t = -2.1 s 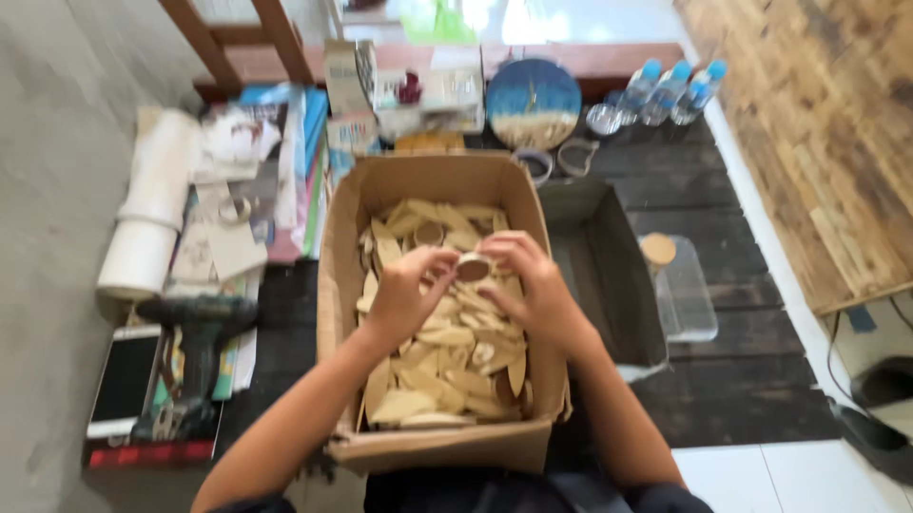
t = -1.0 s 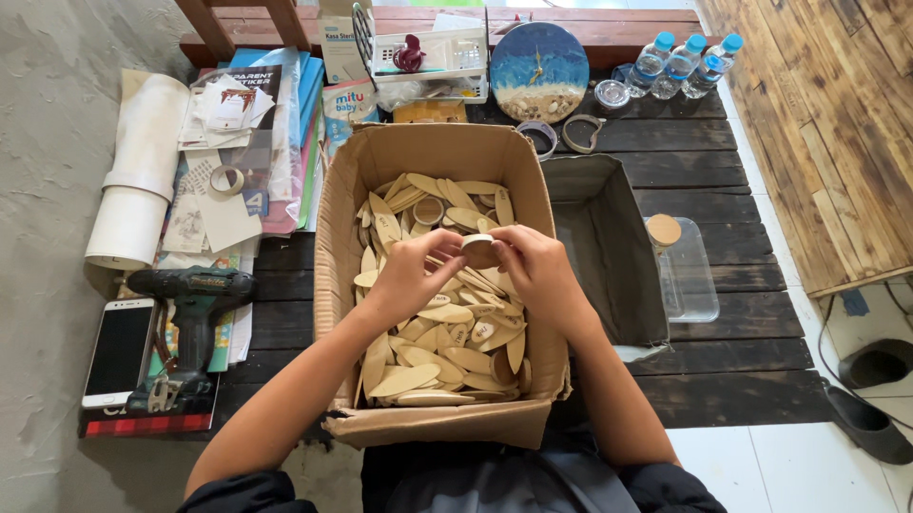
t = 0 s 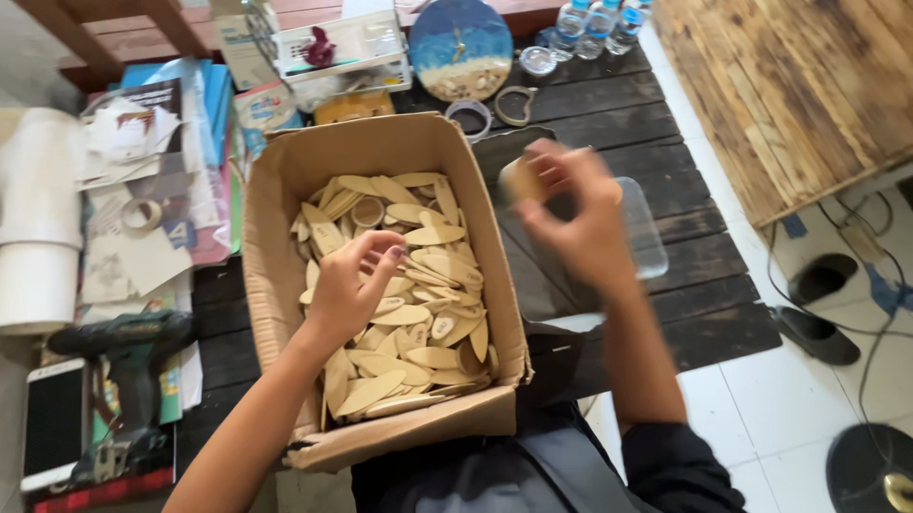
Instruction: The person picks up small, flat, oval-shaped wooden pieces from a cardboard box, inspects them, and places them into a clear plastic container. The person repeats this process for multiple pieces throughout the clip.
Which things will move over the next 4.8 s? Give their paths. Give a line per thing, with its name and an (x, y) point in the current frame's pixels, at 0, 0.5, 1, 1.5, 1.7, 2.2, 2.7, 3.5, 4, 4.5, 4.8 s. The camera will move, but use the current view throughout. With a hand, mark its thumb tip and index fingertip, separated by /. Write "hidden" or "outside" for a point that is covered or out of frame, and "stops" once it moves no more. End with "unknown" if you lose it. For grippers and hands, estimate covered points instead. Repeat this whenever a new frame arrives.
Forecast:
round wooden lid: (522, 182) (609, 188) (608, 191) stops
round wooden lid: hidden hidden hidden hidden hidden hidden (390, 239) (408, 246) stops
left hand: (400, 252)/(408, 241) (400, 257)/(401, 244) (399, 257)/(400, 244) (385, 250)/(387, 242) (374, 247)/(378, 240) (369, 250)/(364, 230) (373, 254)/(372, 236) (398, 255)/(396, 242) (384, 248)/(386, 238) (386, 246)/(389, 232) (387, 247)/(391, 231)
right hand: (517, 209)/(527, 159) (604, 208)/(614, 169) (604, 211)/(609, 173) (601, 212)/(606, 167) (562, 197)/(567, 156) (374, 254)/(374, 251) (386, 257)/(395, 241) (422, 246)/(417, 239) (416, 254)/(408, 222) (415, 274)/(403, 216) (419, 274)/(394, 228)

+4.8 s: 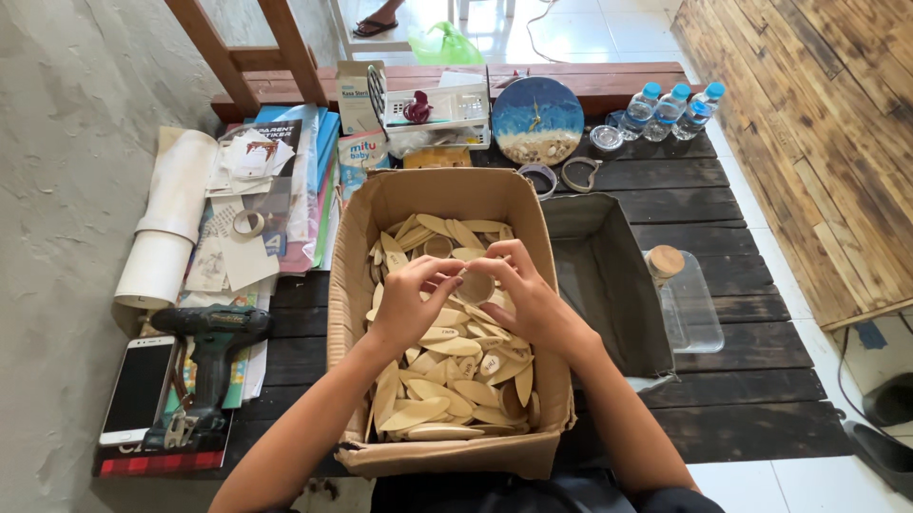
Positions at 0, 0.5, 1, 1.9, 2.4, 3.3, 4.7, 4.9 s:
left hand: (459, 279)/(466, 266) (465, 278)/(463, 266) (469, 295)/(473, 278) (461, 280)/(460, 261) (471, 295)/(476, 274) (466, 280)/(462, 258) stops
right hand: (485, 308)/(471, 262) (482, 308)/(470, 275) (484, 291)/(480, 288) (478, 316)/(472, 270) (485, 289)/(478, 285) (481, 307)/(478, 264) (486, 289)/(482, 256) (480, 311)/(472, 264)

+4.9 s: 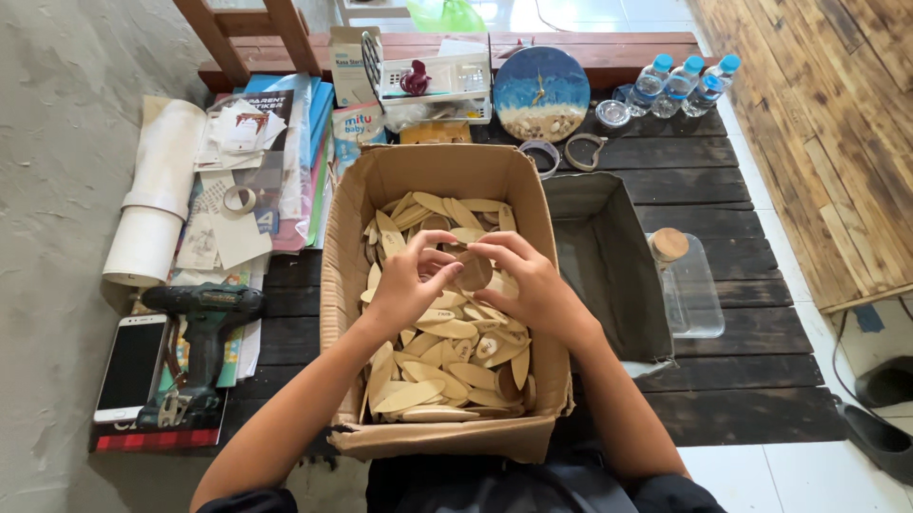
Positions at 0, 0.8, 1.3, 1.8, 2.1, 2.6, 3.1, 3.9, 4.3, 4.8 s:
round wooden lid: (472, 269) (545, 242) (691, 236) (677, 241) (676, 242) stops
round wooden lid: hidden hidden (454, 267) (454, 267) (454, 267) (454, 267) (454, 267) (454, 267) (458, 260) (463, 250)
left hand: (459, 266)/(457, 240) (453, 270)/(457, 250) (456, 273)/(457, 252) (454, 271)/(457, 252) (455, 273)/(456, 253) (454, 271)/(455, 254) (453, 271)/(453, 255) (438, 260)/(443, 245) (421, 254)/(427, 227) (423, 254)/(432, 234)
right hand: (477, 294)/(470, 245) (533, 275)/(552, 227) (682, 252)/(701, 209) (667, 261)/(677, 224) (668, 265)/(675, 223) (669, 265)/(676, 223) (667, 264)/(674, 224) (582, 245)/(570, 196) (451, 261)/(445, 267) (465, 262)/(473, 246)

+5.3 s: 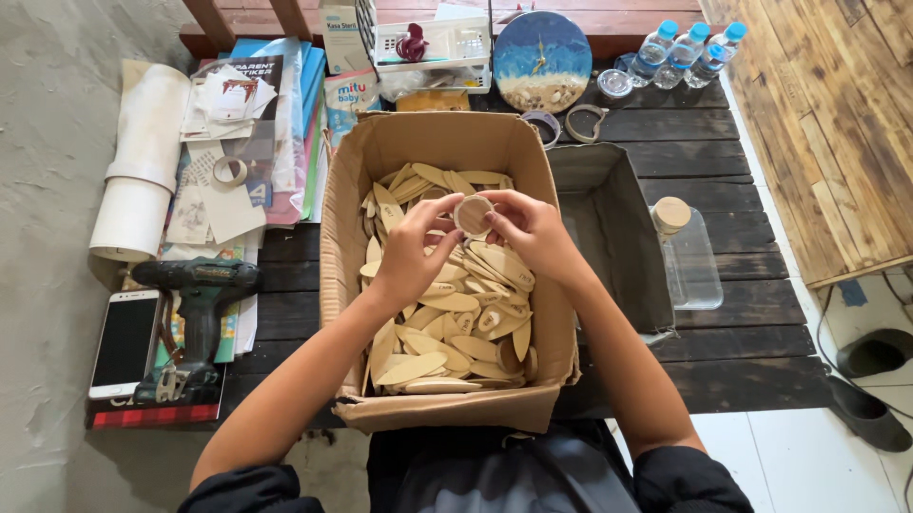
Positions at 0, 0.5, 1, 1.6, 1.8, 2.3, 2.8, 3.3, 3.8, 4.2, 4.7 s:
left hand: (460, 231)/(460, 193) (458, 228)/(458, 190) (469, 235)/(462, 191) (457, 227)/(462, 211) (458, 228)/(460, 210) (458, 223)/(454, 205) (475, 247)/(459, 207) (464, 233)/(467, 218) (456, 227)/(459, 209) (475, 251)/(463, 200) (468, 246)/(462, 206)
right hand: (489, 215)/(479, 193) (486, 224)/(479, 187) (474, 230)/(479, 190) (478, 230)/(478, 203) (486, 225)/(483, 197) (480, 233)/(483, 191) (475, 239)/(484, 196) (476, 234)/(480, 202) (485, 226)/(481, 209) (494, 222)/(492, 196) (493, 220)/(488, 202)

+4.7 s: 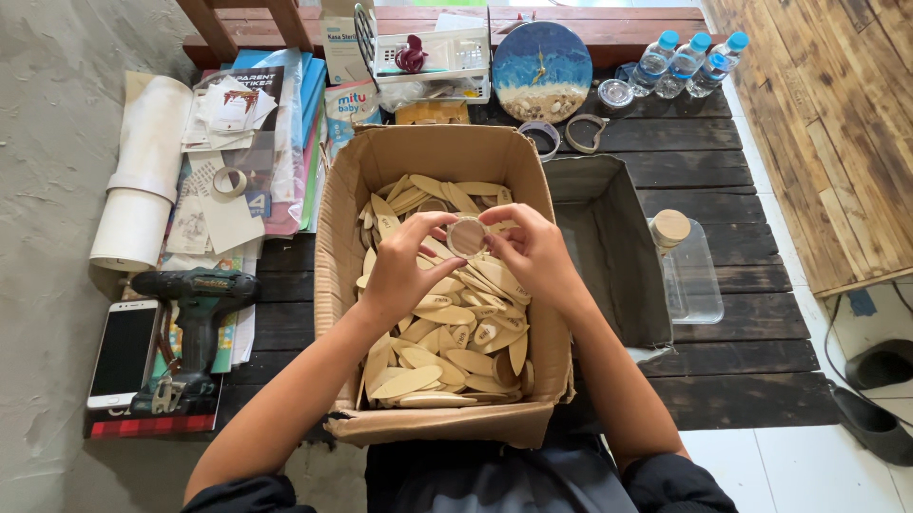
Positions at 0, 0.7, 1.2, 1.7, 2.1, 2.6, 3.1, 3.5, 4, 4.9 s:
round wooden lid: (466, 237) (468, 236) (463, 237) (466, 239) (467, 240) (690, 193) (665, 217) stops
left hand: (462, 260)/(455, 220) (461, 248)/(456, 234) (467, 257)/(455, 213) (473, 259)/(456, 221) (476, 265)/(461, 225) (468, 263)/(460, 223) (466, 257)/(460, 223) (461, 253)/(457, 220) (454, 246)/(453, 223) (442, 242)/(444, 229)
right hand: (486, 235)/(482, 216) (485, 244)/(478, 221) (485, 239)/(478, 232) (487, 232)/(475, 219) (485, 233)/(478, 218) (719, 204)/(718, 184) (689, 213)/(687, 205) (688, 210)/(687, 207) (656, 220)/(675, 200) (669, 192)/(667, 176)

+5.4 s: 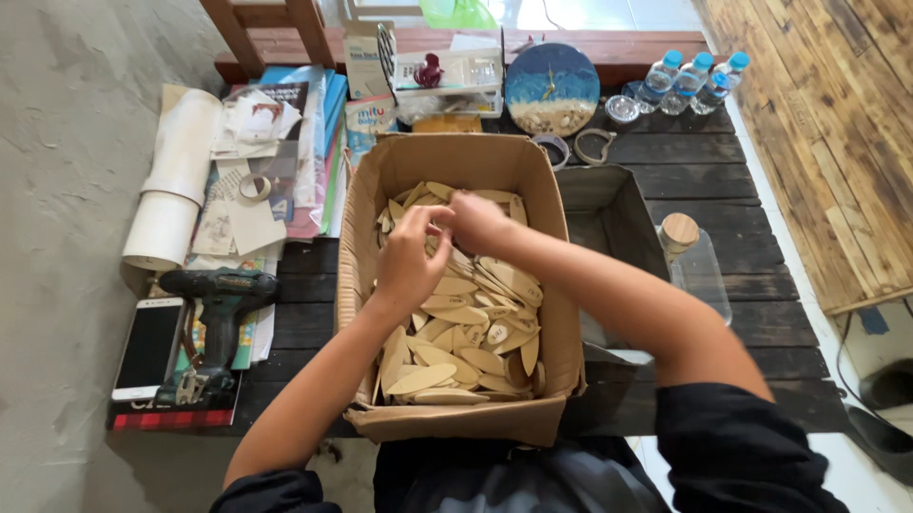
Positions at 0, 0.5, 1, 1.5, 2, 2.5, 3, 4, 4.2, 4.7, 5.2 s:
left hand: (445, 236)/(452, 219) (447, 240)/(451, 222) (469, 241)/(461, 216) (468, 246)/(468, 228) (470, 246)/(469, 229) (471, 250)/(471, 224) (474, 258)/(473, 220) (466, 233)/(468, 222) (468, 238)/(469, 224) (468, 235)/(470, 221) (472, 242)/(465, 220)
right hand: (455, 233)/(448, 229) (442, 226)/(447, 218) (502, 229)/(495, 203) (500, 242)/(495, 221) (500, 242)/(496, 219) (502, 241)/(498, 218) (501, 240)/(495, 210) (498, 234)/(496, 232) (500, 231)/(495, 230) (497, 239)/(498, 210) (503, 233)/(502, 224)

